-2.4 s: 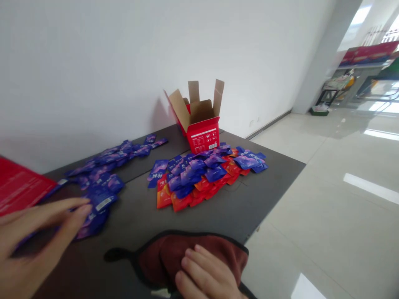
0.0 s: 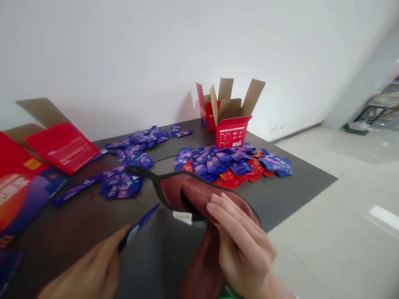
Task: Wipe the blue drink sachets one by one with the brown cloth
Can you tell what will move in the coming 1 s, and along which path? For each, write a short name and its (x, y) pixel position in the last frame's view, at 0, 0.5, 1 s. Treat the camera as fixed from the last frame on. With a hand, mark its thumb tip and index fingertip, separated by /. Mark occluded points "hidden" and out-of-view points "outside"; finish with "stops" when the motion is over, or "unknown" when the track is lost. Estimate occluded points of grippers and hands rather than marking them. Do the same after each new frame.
brown cloth with black trim: (206, 218) (170, 265) (172, 248)
right hand: (224, 229)/(208, 212) (149, 257)/(138, 257) (149, 203)/(140, 206)

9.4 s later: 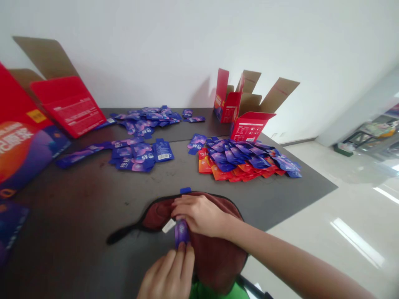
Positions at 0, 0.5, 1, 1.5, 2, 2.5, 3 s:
brown cloth with black trim: (203, 237) (210, 259) (208, 239) (207, 229) (220, 234) (198, 229) (205, 219)
blue drink sachet: (183, 222) (184, 222) (183, 223) (185, 218) (187, 214) (184, 214) (181, 214)
right hand: (178, 216)/(173, 217) (189, 219)/(178, 218) (180, 232)/(169, 219) (177, 205)/(163, 199) (202, 178)/(189, 168) (184, 223)/(164, 217) (176, 185)/(163, 183)

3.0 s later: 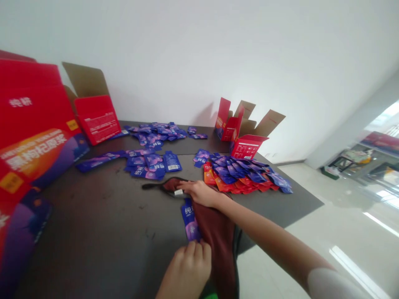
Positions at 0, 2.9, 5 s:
brown cloth with black trim: (212, 226) (262, 234) hidden
blue drink sachet: (191, 220) (199, 170) hidden
left hand: (199, 254)/(205, 247) (192, 196)/(197, 185) (177, 171)/(173, 163)
right hand: (186, 193)/(175, 191) (276, 240)/(271, 222) unknown

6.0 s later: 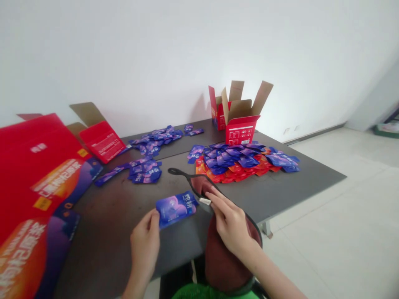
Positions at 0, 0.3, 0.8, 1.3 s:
brown cloth with black trim: (226, 237) (212, 239) (200, 230) (200, 227)
blue drink sachet: (176, 208) (175, 231) (175, 222) (172, 221)
left hand: (161, 215)/(163, 213) (160, 237)/(163, 215) (160, 249)/(172, 236) (167, 245)/(178, 236)
right hand: (215, 208)/(204, 196) (186, 211)/(176, 215) (178, 197)/(167, 194) (178, 206)/(168, 202)

